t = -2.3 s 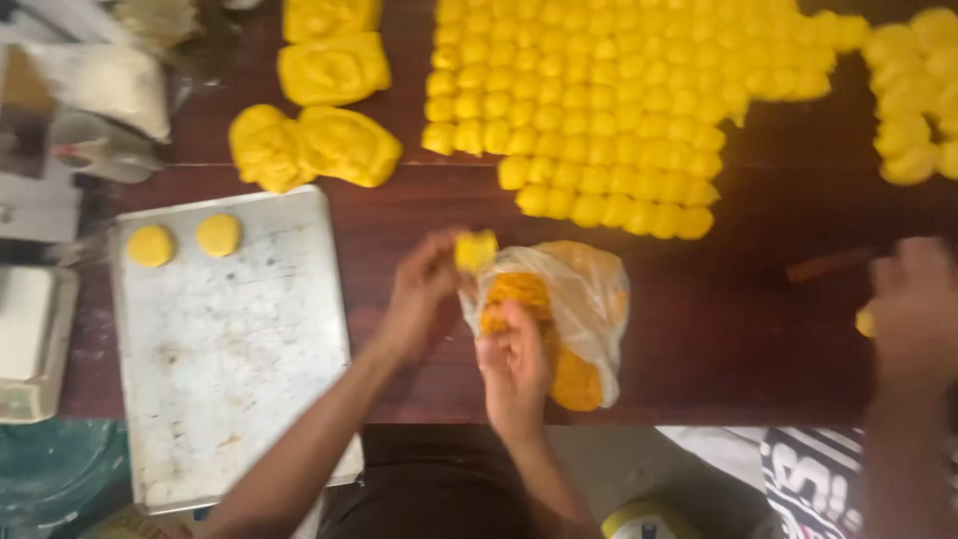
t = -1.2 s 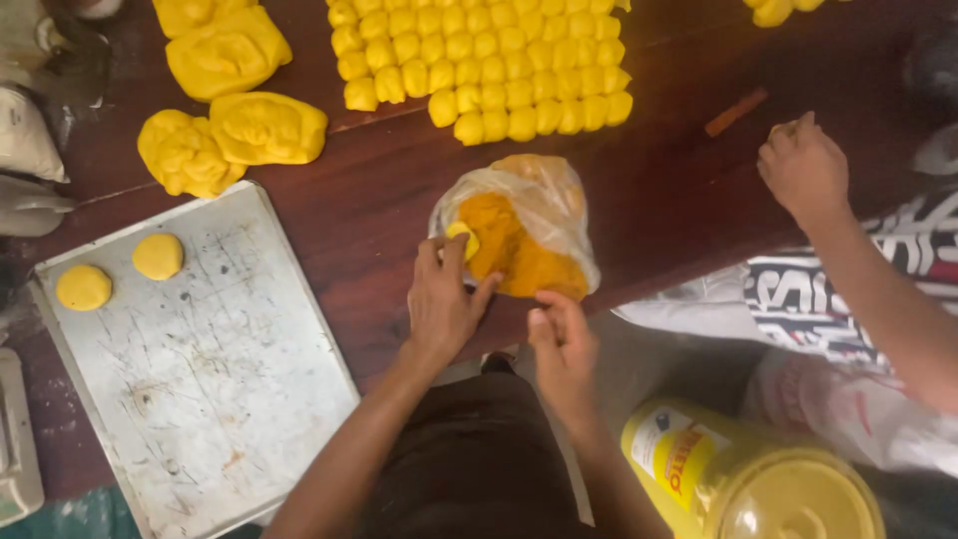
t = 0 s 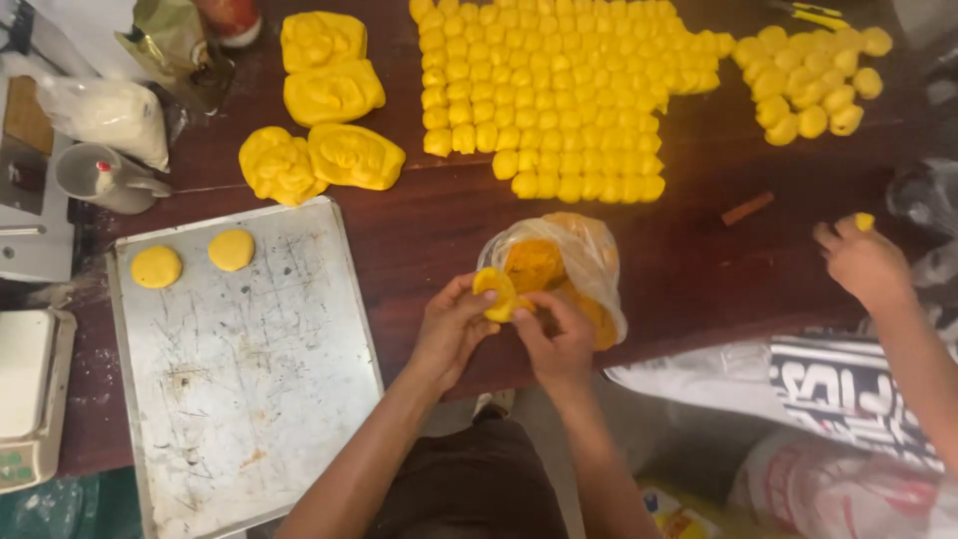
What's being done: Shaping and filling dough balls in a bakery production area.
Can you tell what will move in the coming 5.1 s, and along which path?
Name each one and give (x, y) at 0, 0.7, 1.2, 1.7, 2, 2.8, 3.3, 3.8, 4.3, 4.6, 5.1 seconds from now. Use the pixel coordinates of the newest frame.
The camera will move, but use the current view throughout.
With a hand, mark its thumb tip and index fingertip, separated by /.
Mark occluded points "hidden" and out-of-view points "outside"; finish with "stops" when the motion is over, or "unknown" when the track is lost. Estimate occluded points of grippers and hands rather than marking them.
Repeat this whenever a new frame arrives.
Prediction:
yellow dough ball: (495, 293) (479, 307) (471, 299) (469, 305) (428, 333) (452, 332) (422, 333) (431, 332) (422, 344) (416, 334) (436, 350)
left hand: (491, 295)/(489, 277) (459, 303)/(470, 283) (454, 300)/(460, 279) (447, 299)/(456, 285) (412, 323)/(419, 308) (445, 349)/(440, 318) (408, 329)/(410, 323) (428, 338)/(429, 332) (407, 344)/(411, 335) (395, 348)/(398, 332) (422, 373)/(423, 349)
right hand: (517, 311)/(523, 300) (485, 301)/(483, 288) (475, 310)/(480, 276) (477, 295)/(474, 280) (435, 330)/(434, 311) (472, 328)/(464, 314) (423, 337)/(426, 329) (437, 333)/(438, 325) (429, 349)/(426, 332) (422, 343)/(422, 329) (410, 307)/(420, 257)

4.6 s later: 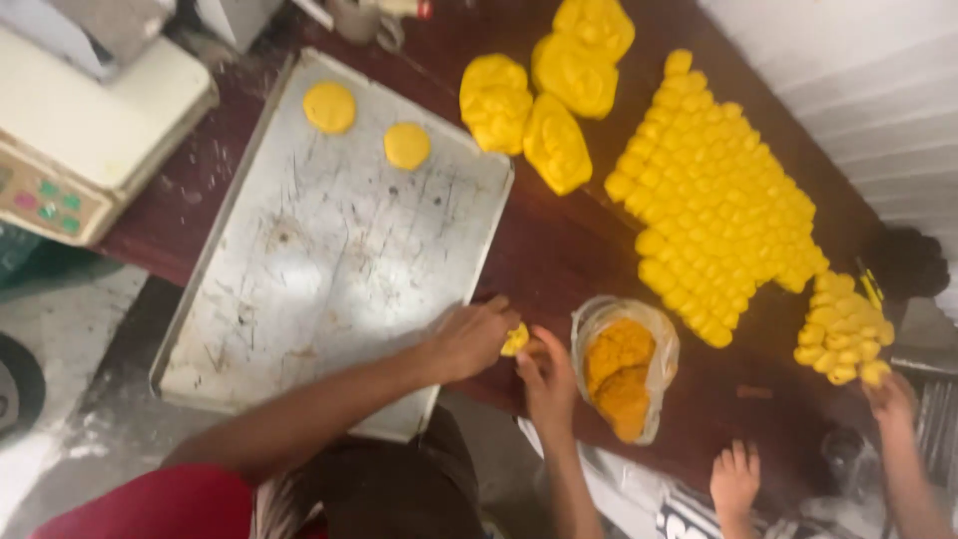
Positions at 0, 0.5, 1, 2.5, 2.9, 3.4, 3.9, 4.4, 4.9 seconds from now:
yellow dough ball: (513, 340) (536, 375) (524, 377) (506, 168) (500, 185) (503, 194) stops
yellow dough ball: (650, 243) (650, 243) (650, 243) (650, 243) (650, 243) (644, 249) (614, 312) (498, 340) (540, 376)
left hand: (496, 343)/(508, 331) (515, 387)/(529, 367) (527, 371)/(510, 360) (389, 222)/(389, 187) (494, 200)/(509, 169) (645, 276)/(682, 269) (635, 341)/(655, 310) (518, 336)/(518, 340) (576, 381)/(570, 383)
right hand: (517, 353)/(522, 341) (550, 327)/(583, 290) (553, 347)/(549, 303) (478, 171)/(519, 147) (549, 344)/(577, 323) (618, 453)/(634, 435) (627, 419)/(635, 399) (530, 359)/(541, 343) (600, 432)/(597, 412)

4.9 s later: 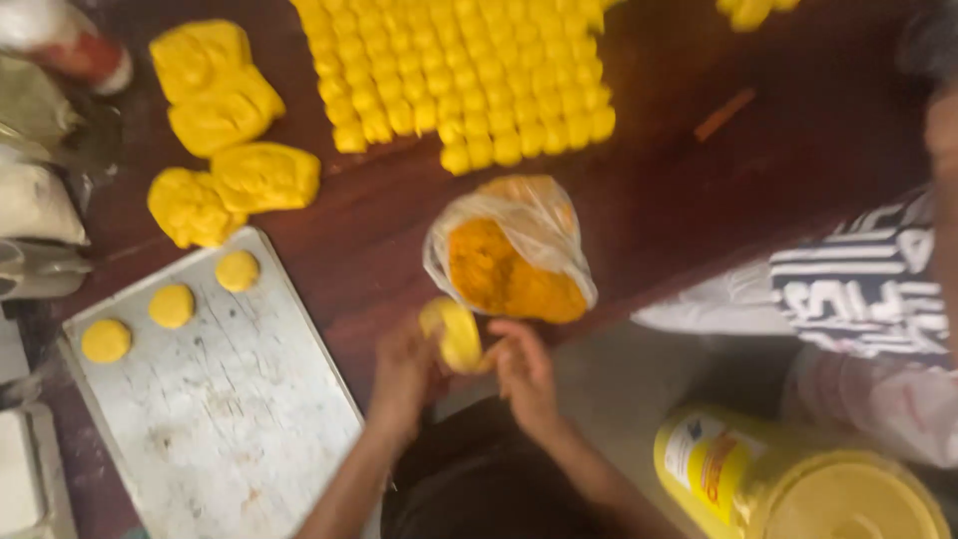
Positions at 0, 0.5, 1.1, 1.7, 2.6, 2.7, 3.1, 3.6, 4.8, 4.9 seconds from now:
yellow dough ball: (454, 334) (464, 213) (474, 235) (449, 250) (429, 283) (429, 278) (419, 303) (414, 316) (401, 330) (399, 324)
left hand: (439, 329)/(448, 329) (479, 245)/(480, 222) (462, 233)/(473, 222) (429, 261)/(435, 241) (402, 297)/(392, 260) (389, 304)/(376, 257) (388, 321)/(394, 290) (375, 327)/(381, 299) (380, 338)/(381, 320) (373, 345)/(371, 321)
right hand: (501, 349)/(494, 329) (528, 356)/(530, 328) (508, 310)/(510, 289) (433, 300)/(444, 292) (428, 293)/(426, 266) (434, 292)/(428, 267) (419, 312)/(413, 287) (418, 317)/(407, 293) (391, 333)/(393, 323) (402, 333)/(402, 317)

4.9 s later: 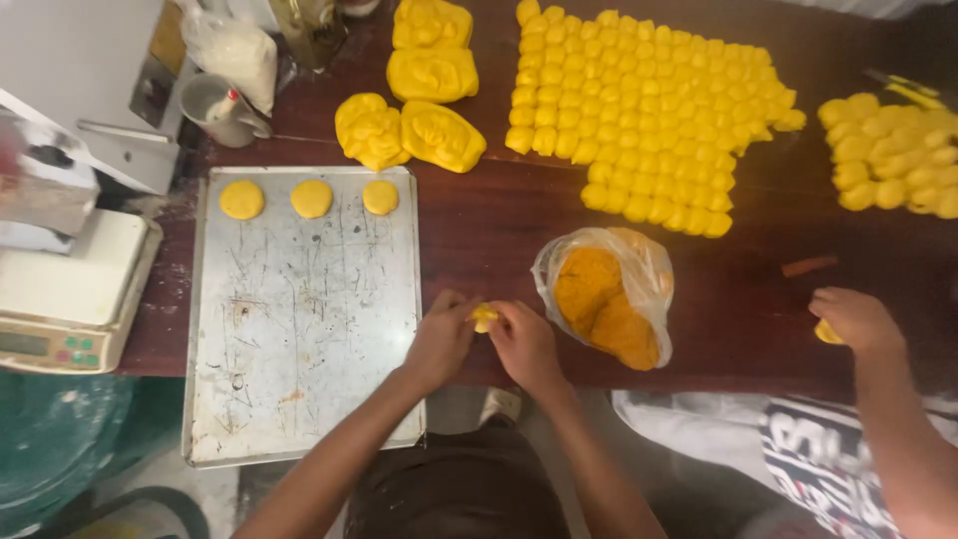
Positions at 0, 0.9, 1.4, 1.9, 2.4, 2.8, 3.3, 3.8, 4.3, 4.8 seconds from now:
yellow dough ball: (380, 196) (380, 196) (380, 196) (380, 196) (380, 196) (380, 196) (367, 192) (377, 193) (368, 172) (373, 188)
yellow dough ball: (484, 316) (457, 304) (479, 306) (458, 324) (436, 343) (156, 231) (213, 245) (229, 236) (228, 220) (243, 238)
left hand: (470, 320)/(478, 299) (448, 304)/(450, 299) (468, 313)/(472, 305) (402, 378)/(404, 361) (210, 340)/(223, 327) (155, 319)/(163, 307) (221, 264)/(225, 232) (250, 268)/(232, 228) (290, 269)/(260, 219) (492, 242)/(499, 221)
right hand: (495, 323)/(501, 309) (472, 315)/(475, 310) (489, 312)/(491, 308) (418, 298)/(438, 243) (446, 346)/(450, 329) (198, 256)/(183, 233) (314, 207)/(338, 172) (347, 203)/(356, 164) (347, 206)/(360, 166) (509, 368)/(514, 344)

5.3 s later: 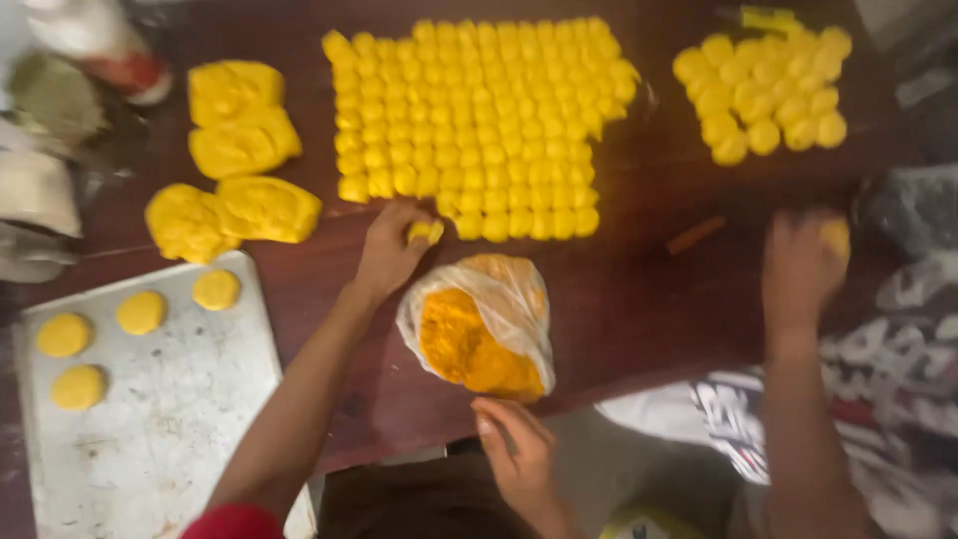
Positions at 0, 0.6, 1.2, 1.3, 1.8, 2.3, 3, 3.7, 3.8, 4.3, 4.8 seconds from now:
yellow dough ball: (425, 232) (339, 381) (415, 371) (423, 326) (439, 339) (437, 329) (401, 382) (390, 369) (393, 364) (384, 379) (363, 375)
left hand: (425, 235)/(426, 219) (309, 389)/(322, 382) (404, 374)/(416, 378) (428, 352)/(421, 328) (441, 362)/(429, 333) (413, 331)/(430, 328) (353, 411)/(371, 372) (352, 382)/(371, 366) (352, 380)/(374, 364) (332, 388)/(354, 368) (306, 432)/(297, 372)
right hand: (484, 418)/(482, 403) (294, 399)/(303, 385) (474, 398)/(469, 384) (510, 395)/(504, 379) (469, 416)/(470, 398) (460, 412)/(466, 393) (387, 395)/(394, 372) (401, 381)/(405, 368) (433, 358)/(439, 344) (356, 384)/(354, 366) (348, 380)/(342, 359)

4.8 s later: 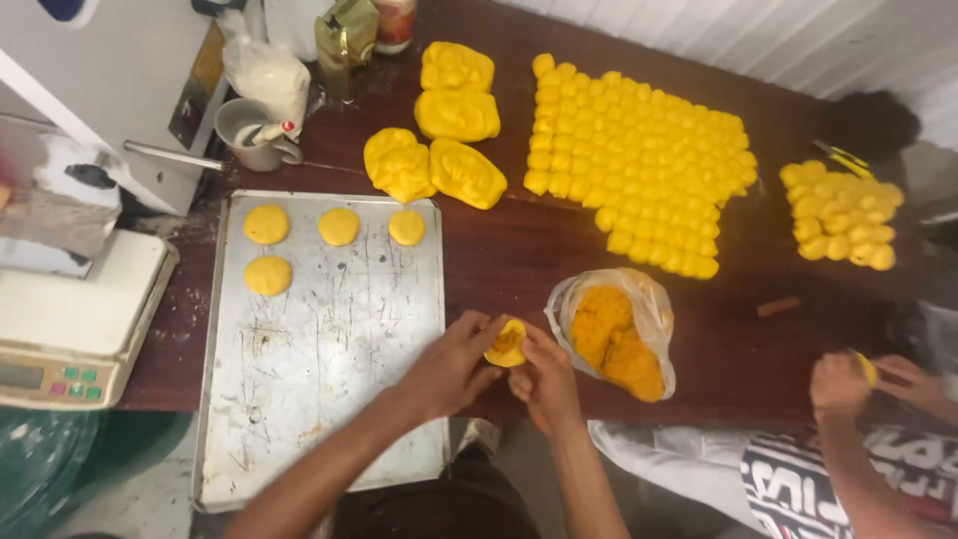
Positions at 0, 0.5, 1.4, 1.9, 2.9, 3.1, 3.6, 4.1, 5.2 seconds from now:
yellow dough ball: (506, 343) (511, 342) (526, 339) (508, 361) (481, 372) (468, 352) (279, 258) (282, 258) (384, 258)
left hand: (496, 373)/(507, 318) (499, 340)/(499, 335) (503, 353)/(513, 336) (497, 364)/(503, 356) (480, 372)/(479, 361) (478, 358)/(478, 340) (198, 318)/(181, 287) (194, 326)/(177, 301) (535, 197)/(544, 175)
right hand: (528, 340)/(509, 322) (509, 345)/(508, 329) (518, 342)/(526, 342) (511, 369)/(511, 367) (501, 318)/(488, 296) (497, 340)/(501, 322) (305, 278)/(309, 260) (302, 281)/(305, 248) (564, 389)/(565, 373)

